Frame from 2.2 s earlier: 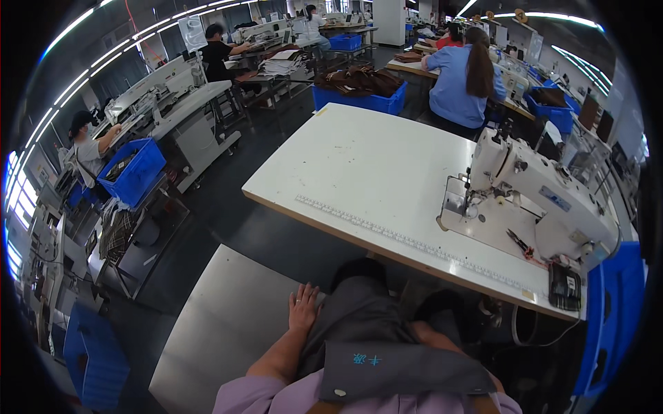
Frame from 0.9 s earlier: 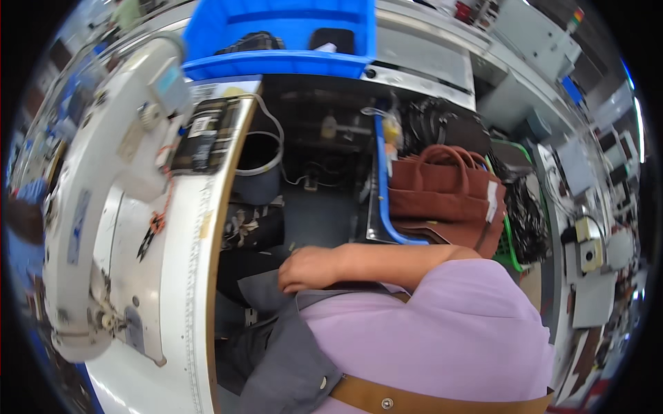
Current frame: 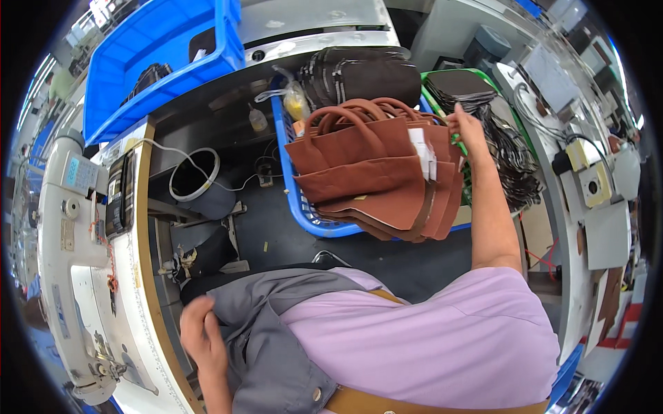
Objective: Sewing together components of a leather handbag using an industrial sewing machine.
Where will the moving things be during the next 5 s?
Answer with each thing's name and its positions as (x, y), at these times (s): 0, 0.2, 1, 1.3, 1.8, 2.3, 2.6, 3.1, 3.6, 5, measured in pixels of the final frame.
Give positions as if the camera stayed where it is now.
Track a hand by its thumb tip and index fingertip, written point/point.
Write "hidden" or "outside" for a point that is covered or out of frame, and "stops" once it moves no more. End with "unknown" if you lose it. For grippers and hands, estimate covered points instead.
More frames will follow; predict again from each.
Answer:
stack of brown leather handbag panels: (378, 171) (378, 171) (376, 173) (377, 174) (375, 179) (377, 177) (376, 178) (356, 183) (361, 186) hidden
brown leather handbag panel with handle and lining: (357, 171) (357, 171) (359, 174) (353, 178) (352, 181) (353, 181) (353, 183) (325, 201) (322, 201) outside
left hand: (212, 316)/(210, 305) (277, 234)/(278, 218) (341, 184)/(333, 182) (329, 179)/(330, 189) (313, 182)/(331, 192) (315, 183)/(326, 191) (313, 180)/(315, 189) (270, 190)/(303, 190) (282, 184)/(313, 191) unknown
right hand: (454, 105)/(443, 121) (455, 123)/(443, 132) (450, 127)/(435, 134) (474, 127)/(436, 132) (442, 133)/(432, 130) (434, 116)/(414, 135) (431, 101)/(404, 127) (434, 111)/(399, 123) (413, 139)/(369, 150) outside

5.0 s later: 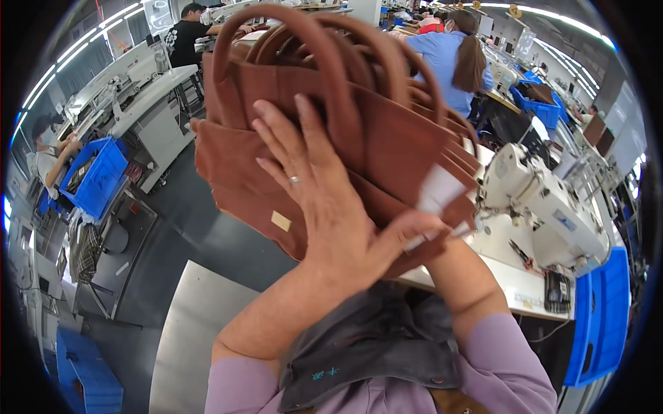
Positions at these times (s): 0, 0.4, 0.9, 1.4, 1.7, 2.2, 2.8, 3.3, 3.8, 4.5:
stack of brown leather handbag panels: (347, 135) (318, 143) (324, 130) (330, 121) stops
brown leather handbag panel with handle and lining: (300, 155) (287, 136) (295, 119) (303, 113) (301, 116) (304, 118) (303, 124) (346, 112) (385, 245) (418, 254)
left hand: (436, 230)/(294, 113) (353, 136)/(310, 98) (361, 137)/(330, 103) (358, 121)/(324, 94) (340, 90)/(315, 71) (322, 76)/(304, 72) (292, 65)/(293, 70) (334, 13)/(323, 34) (435, 188)/(417, 193) (437, 261)/(447, 226)
right hand: (405, 141)/(378, 139) (367, 113)/(351, 114) (364, 115)/(357, 119) (394, 135)/(393, 131) (362, 152)/(364, 130) (348, 161)/(349, 135) (345, 162)/(346, 139) (347, 162)/(350, 137) (435, 256)/(432, 232) (488, 275)/(488, 267)

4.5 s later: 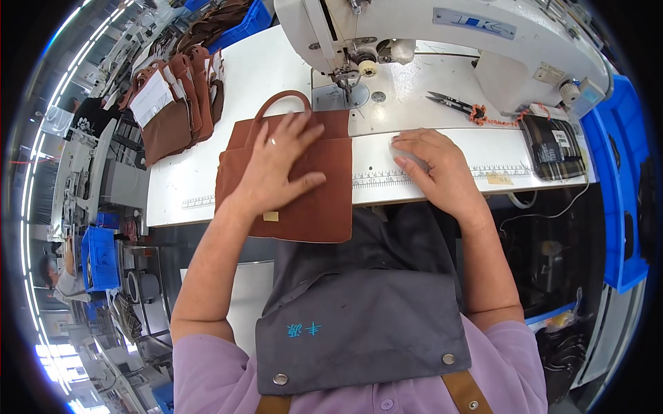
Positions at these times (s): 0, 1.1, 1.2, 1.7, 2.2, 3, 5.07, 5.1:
brown leather handbag panel with handle and lining: (288, 176) (304, 179) (305, 179) (294, 179) (310, 165) (335, 156) (279, 164) (279, 165)
stainless steel side table: (243, 300) (243, 300) (243, 300) (243, 300) (243, 300) (211, 300) (226, 280) (226, 280)
left hand: (321, 170)/(313, 124) (351, 234)/(362, 208) (352, 232)/(363, 207) (292, 158)/(284, 155) (212, 256)/(197, 256) (258, 214)/(228, 221) (272, 268)/(263, 249) (280, 258)/(270, 237)
right hand: (402, 159)/(400, 146) (402, 156)/(401, 146) (403, 158)/(401, 146) (371, 180)/(370, 166) (371, 181)/(363, 162) (394, 181)/(391, 154) (331, 183)/(327, 143) (329, 184)/(323, 146)

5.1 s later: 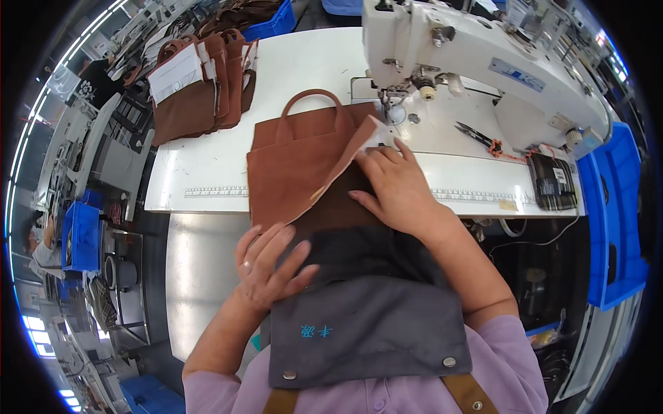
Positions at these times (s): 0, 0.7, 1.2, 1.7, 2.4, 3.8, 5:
brown leather handbag panel with handle and lining: (313, 166) (326, 173) (329, 185) (317, 196) (309, 206) (322, 243) (332, 247)
left hand: (297, 260)/(295, 238) (323, 142)/(334, 119) (361, 149)/(363, 128) (331, 154)/(328, 147) (309, 187)/(312, 173) (314, 229)/(309, 227) (322, 237)/(316, 241)
right hand: (360, 192)/(360, 155) (356, 210)/(353, 176) (378, 190)/(381, 171) (351, 171)/(358, 160) (335, 199)/(345, 191) (331, 233)/(333, 228) (341, 236)/(354, 232)

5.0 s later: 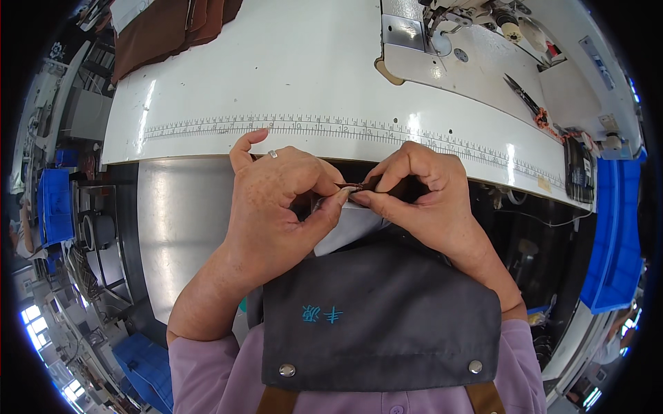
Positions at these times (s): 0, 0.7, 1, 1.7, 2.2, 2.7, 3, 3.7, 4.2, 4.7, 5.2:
brown leather handbag panel with handle and lining: (350, 212) (344, 208) (288, 195) (213, 124) (348, 109) (353, 111) (351, 105) (354, 99) (361, 70) (360, 66) (358, 65)
left hand: (334, 196)/(327, 203) (332, 188)/(327, 190) (264, 167)/(262, 161) (217, 34)/(217, 41) (403, 67)/(403, 68) (396, 69)/(400, 64) (399, 61)/(411, 49) (388, 78)/(404, 67) (400, 54)/(417, 45) (398, 44)/(415, 38) (392, 41)/(414, 37)
right hand: (362, 195)/(382, 192) (359, 190)/(358, 178) (289, 167)/(285, 154) (250, 80)/(259, 67) (420, 102)/(420, 96) (419, 108)/(421, 104) (421, 112)/(416, 97) (422, 103)/(417, 87) (429, 80)/(425, 66) (426, 73)/(423, 57) (424, 74)/(421, 58)

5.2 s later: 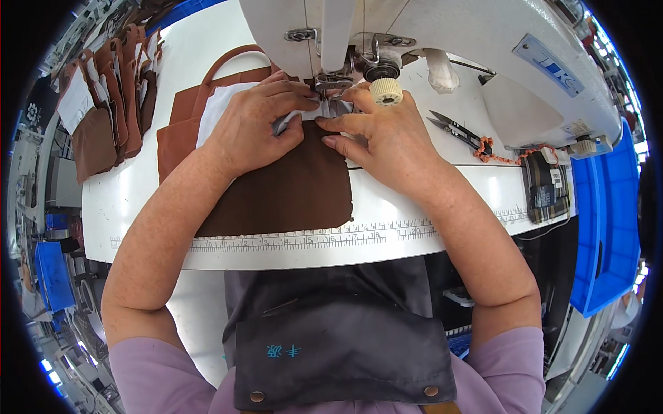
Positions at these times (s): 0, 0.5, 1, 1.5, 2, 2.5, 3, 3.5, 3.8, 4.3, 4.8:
left hand: (290, 116)/(314, 102) (289, 115)/(311, 102) (293, 114)/(314, 100) (311, 130)/(315, 110) (313, 131)/(317, 115) (316, 132)/(317, 115) (315, 132)/(317, 113) (313, 137)/(317, 116) (313, 136)/(316, 116) (316, 129)/(317, 112) (305, 135)/(311, 117)
right hand: (331, 144)/(326, 125) (329, 142)/(326, 123) (330, 140)/(326, 122) (335, 144)/(330, 125) (342, 127)/(343, 120) (395, 57)/(375, 74) (388, 54)/(371, 64) (387, 55)/(368, 67) (393, 59)/(370, 69) (386, 55)/(370, 66) (372, 65)/(358, 64)

